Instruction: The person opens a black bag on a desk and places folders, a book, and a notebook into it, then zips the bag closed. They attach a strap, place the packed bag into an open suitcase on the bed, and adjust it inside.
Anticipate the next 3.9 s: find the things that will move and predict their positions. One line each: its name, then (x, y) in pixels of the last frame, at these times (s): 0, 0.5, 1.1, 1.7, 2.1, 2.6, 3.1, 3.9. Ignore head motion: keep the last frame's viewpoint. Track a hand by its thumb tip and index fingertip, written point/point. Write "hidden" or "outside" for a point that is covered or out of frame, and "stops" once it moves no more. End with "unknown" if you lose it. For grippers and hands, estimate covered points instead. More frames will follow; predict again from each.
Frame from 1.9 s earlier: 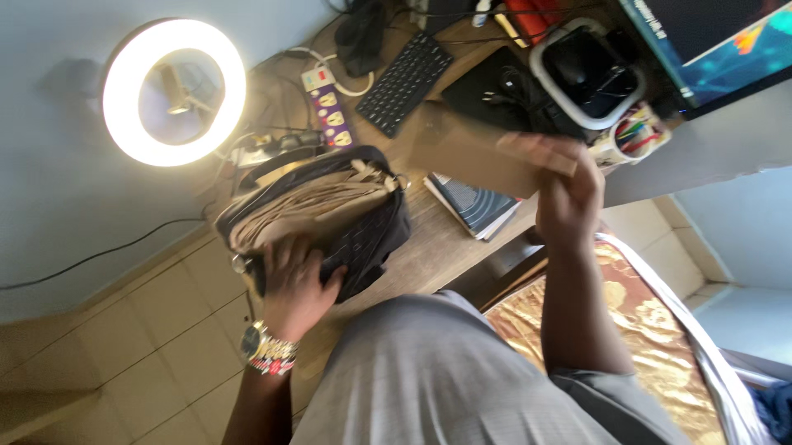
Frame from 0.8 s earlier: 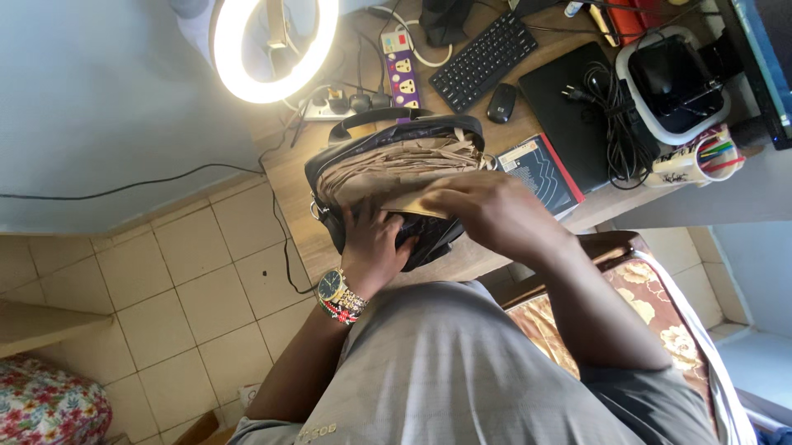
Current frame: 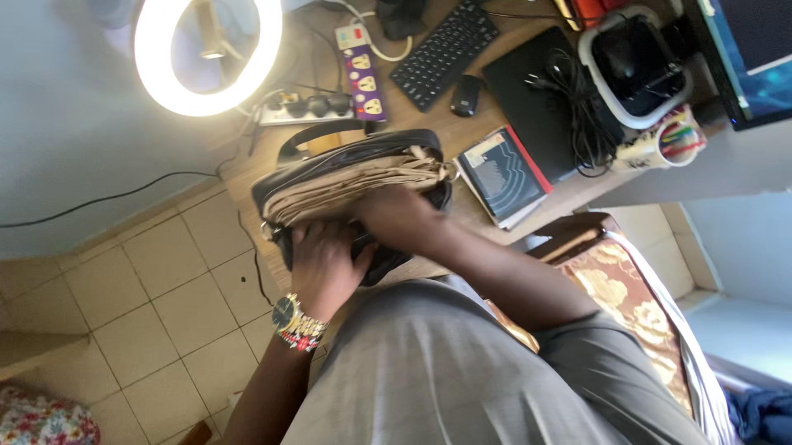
dark blue patterned book: (501, 177) (501, 177) (501, 177) (493, 164) (508, 167) (521, 172) (566, 111) (373, 228)
left hand: (372, 246)/(351, 236) (368, 245)/(349, 229) (362, 249)/(344, 230) (362, 252)/(341, 232) (363, 252)/(342, 233) (360, 251)/(339, 231) (367, 262)/(349, 250) (368, 266)/(352, 259)
right hand: (372, 220)/(368, 217) (509, 163)/(499, 162) (516, 179)/(523, 187) (493, 182)/(530, 160) (535, 177)/(539, 169) (539, 194)/(538, 198) (596, 143)/(614, 121) (420, 200)/(406, 196)

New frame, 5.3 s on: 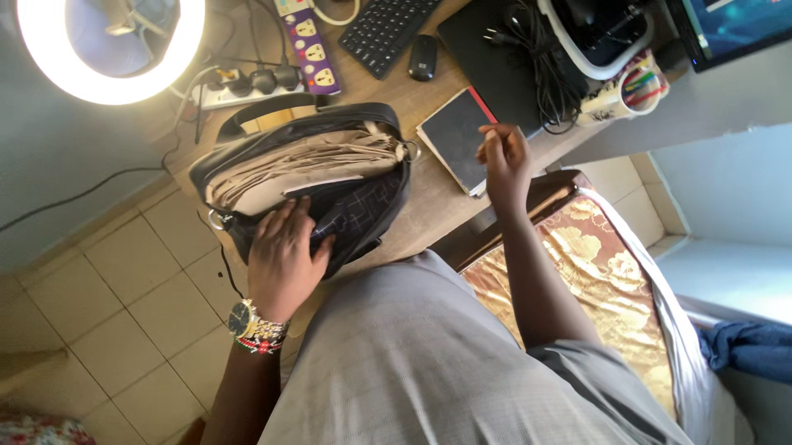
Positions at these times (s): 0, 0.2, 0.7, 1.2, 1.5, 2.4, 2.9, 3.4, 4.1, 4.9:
black bag with handles: (304, 188) (327, 188) (332, 194) (341, 191) (336, 192) (314, 185) (337, 181) (316, 193) (315, 193) (271, 232)
black notebook with red spine: (459, 138) (459, 138) (469, 140) (474, 138) (464, 138) (470, 148) (468, 154) (468, 147) (466, 152) (502, 108)
right hand: (486, 140)/(480, 140) (503, 151)/(510, 149) (494, 153)/(518, 148) (509, 148)/(529, 145) (510, 158)/(522, 151) (496, 170)/(505, 170) (487, 180)/(501, 183) (498, 168)/(507, 170) (488, 175)/(493, 177) (501, 163)/(493, 147)

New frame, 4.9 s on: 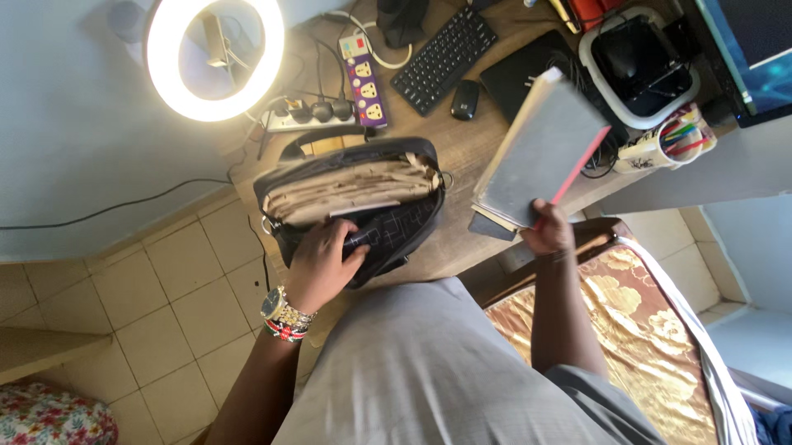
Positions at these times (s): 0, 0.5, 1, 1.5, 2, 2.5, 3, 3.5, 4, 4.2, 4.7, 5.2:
black bag with handles: (351, 208) (360, 247) (360, 247) (360, 247) (360, 247) (360, 247) (360, 247) (288, 251) (280, 236) (297, 233) (323, 237) (339, 236)
black notebook with red spine: (541, 153) (373, 172) (358, 208) (306, 196) (337, 203) (348, 199) (363, 180) (461, 133) (486, 214) (416, 235) (413, 221) (361, 243)
left hand: (368, 249)/(352, 228) (314, 224)/(346, 214) (356, 253)/(359, 230) (317, 235)/(317, 205) (290, 233)/(301, 206) (245, 212)/(247, 187) (323, 236)/(322, 214) (356, 237)/(344, 232) (371, 267)/(351, 266) (369, 259)/(355, 261) (370, 264)/(354, 275) (369, 270)/(360, 277)
right hand: (535, 203)/(529, 188) (409, 222)/(402, 193) (393, 223)/(390, 198) (383, 234)/(371, 196) (372, 245)/(363, 213) (378, 230)/(370, 212) (402, 217)/(386, 207) (477, 189)/(477, 164) (513, 238)/(497, 213) (471, 244)/(457, 218) (455, 230)/(441, 206) (411, 243)/(405, 229)

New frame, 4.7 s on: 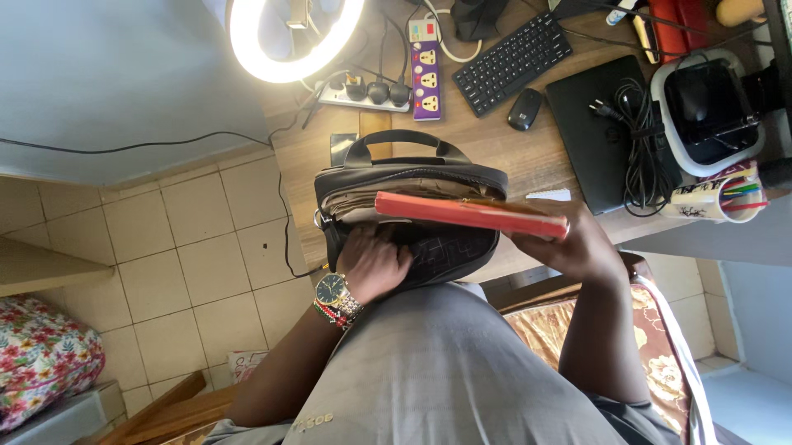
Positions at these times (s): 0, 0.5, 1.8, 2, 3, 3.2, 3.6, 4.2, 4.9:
black bag with handles: (408, 222) (407, 221) (495, 200) (491, 194) (658, 149) (686, 151) (696, 148) (735, 129) (635, 187)
black notebook with red spine: (468, 219) (410, 229) hidden hidden hidden hidden hidden hidden hidden
small white notepad: (548, 198) (548, 198) (548, 198) (548, 198) (548, 198) (548, 198) (548, 210) (503, 223) (506, 235)
left hand: (407, 250)/(387, 257) (399, 255)/(388, 259) (404, 254)/(404, 240) (401, 251)/(401, 235) (442, 230)/(439, 196) (454, 228)/(450, 194) (467, 223)/(460, 196) (478, 229)/(475, 196) (449, 222)/(430, 209)
right hand: (511, 239)/(503, 211) (462, 241)/(458, 225) (436, 228)/(422, 218) (436, 231)/(423, 219) (499, 236)/(483, 219) (568, 205)/(553, 197) (565, 209)/(609, 196) (517, 234)/(549, 210) (532, 249)/(545, 264)

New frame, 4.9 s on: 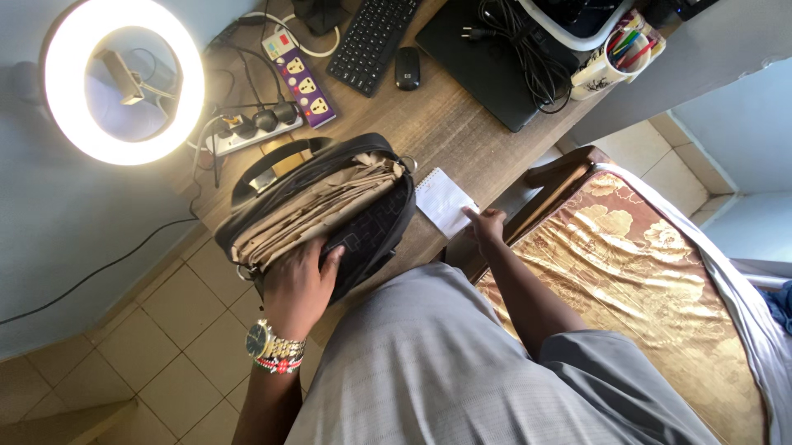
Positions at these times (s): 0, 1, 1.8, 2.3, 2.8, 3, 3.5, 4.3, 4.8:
black bag with handles: (318, 220) (317, 223) (326, 243) (325, 235) (318, 216) (313, 215) (318, 201) (333, 236) (325, 258)
small white notepad: (445, 203) (486, 155) (336, 258) hidden hidden hidden hidden hidden hidden
left hand: (344, 250)/(325, 246) (357, 273)/(325, 277) (359, 284)/(328, 284) (340, 291)/(325, 273) (338, 289)/(318, 249) (346, 304)/(324, 250) (317, 251)/(314, 238) (321, 296)/(315, 289) (222, 330)/(229, 321)
right hand: (465, 207)/(485, 212) (503, 169)/(493, 148) (346, 245)/(328, 246) (352, 243)/(344, 241) (328, 247)/(318, 238) (342, 212)/(332, 199) (441, 159)/(433, 152) (409, 179)/(379, 146) (395, 230)/(349, 201)

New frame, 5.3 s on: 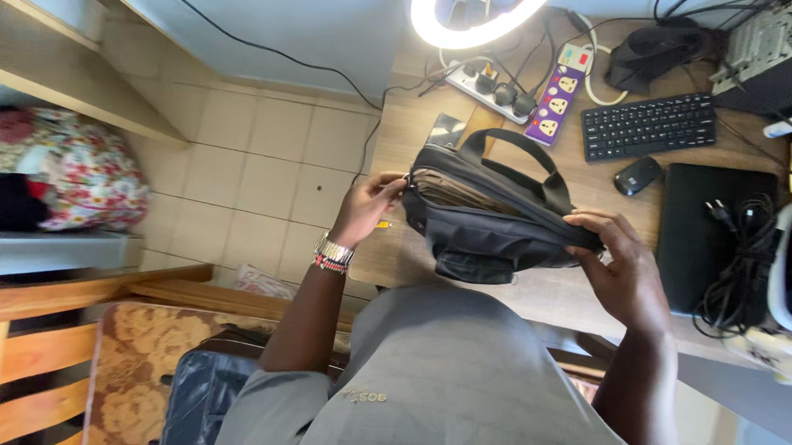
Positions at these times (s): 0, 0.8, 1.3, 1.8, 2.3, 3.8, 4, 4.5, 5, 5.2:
black bag with handles: (495, 218) (494, 215) (506, 220) (518, 229) (535, 236) (497, 227) (477, 225) (491, 225) (499, 242) (490, 247)
left hand: (400, 184)/(407, 181) (426, 189)/(422, 177) (420, 186)/(411, 189) (456, 185)/(439, 191) (481, 181)/(479, 180) (453, 157)/(457, 150) (453, 151)/(445, 125) (456, 157)/(460, 138) (482, 228)/(493, 202) (492, 228)/(506, 217)
right hand: (570, 250)/(572, 218) (583, 249)/(591, 215) (477, 245)/(496, 176) (473, 211)/(484, 189) (471, 206)/(482, 192) (498, 290)/(491, 271) (464, 277)/(451, 260) (475, 277)/(486, 238) (512, 220)/(515, 223) (541, 228)/(522, 235)

